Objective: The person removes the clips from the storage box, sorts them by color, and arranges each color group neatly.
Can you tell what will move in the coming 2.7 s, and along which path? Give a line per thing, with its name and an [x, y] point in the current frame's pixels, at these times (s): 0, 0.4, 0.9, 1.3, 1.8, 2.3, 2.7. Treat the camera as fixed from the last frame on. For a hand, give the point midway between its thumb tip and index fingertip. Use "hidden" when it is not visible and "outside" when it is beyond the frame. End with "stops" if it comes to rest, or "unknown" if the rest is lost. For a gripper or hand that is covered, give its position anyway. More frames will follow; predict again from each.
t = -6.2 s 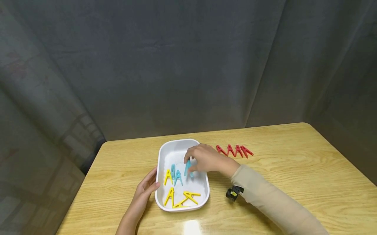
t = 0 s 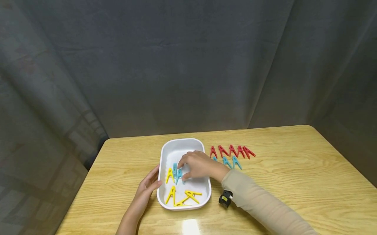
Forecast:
light blue clip: [180, 176] [179, 175] [180, 175] [181, 174] [183, 171] [187, 170] [195, 168]
right hand: [181, 177] [179, 179] [180, 181] [181, 179] [184, 177] [189, 175] [197, 173]

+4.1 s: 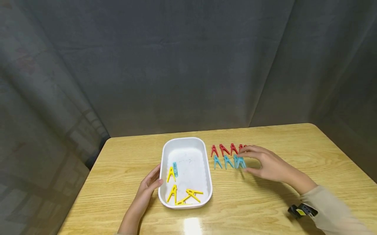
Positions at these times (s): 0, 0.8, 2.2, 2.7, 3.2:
right hand: [244, 164] [250, 163] [245, 163] [237, 162] [224, 160]

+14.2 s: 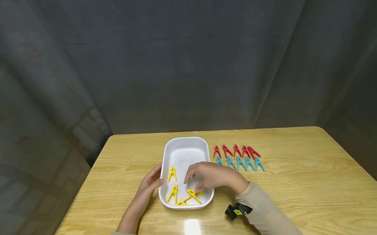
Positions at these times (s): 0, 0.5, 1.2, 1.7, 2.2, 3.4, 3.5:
yellow clip: [194, 195] [192, 194] [191, 190] [191, 190] [190, 188] [191, 180] [192, 179]
right hand: [193, 190] [193, 198] [191, 198] [191, 198] [190, 196] [188, 187] [190, 187]

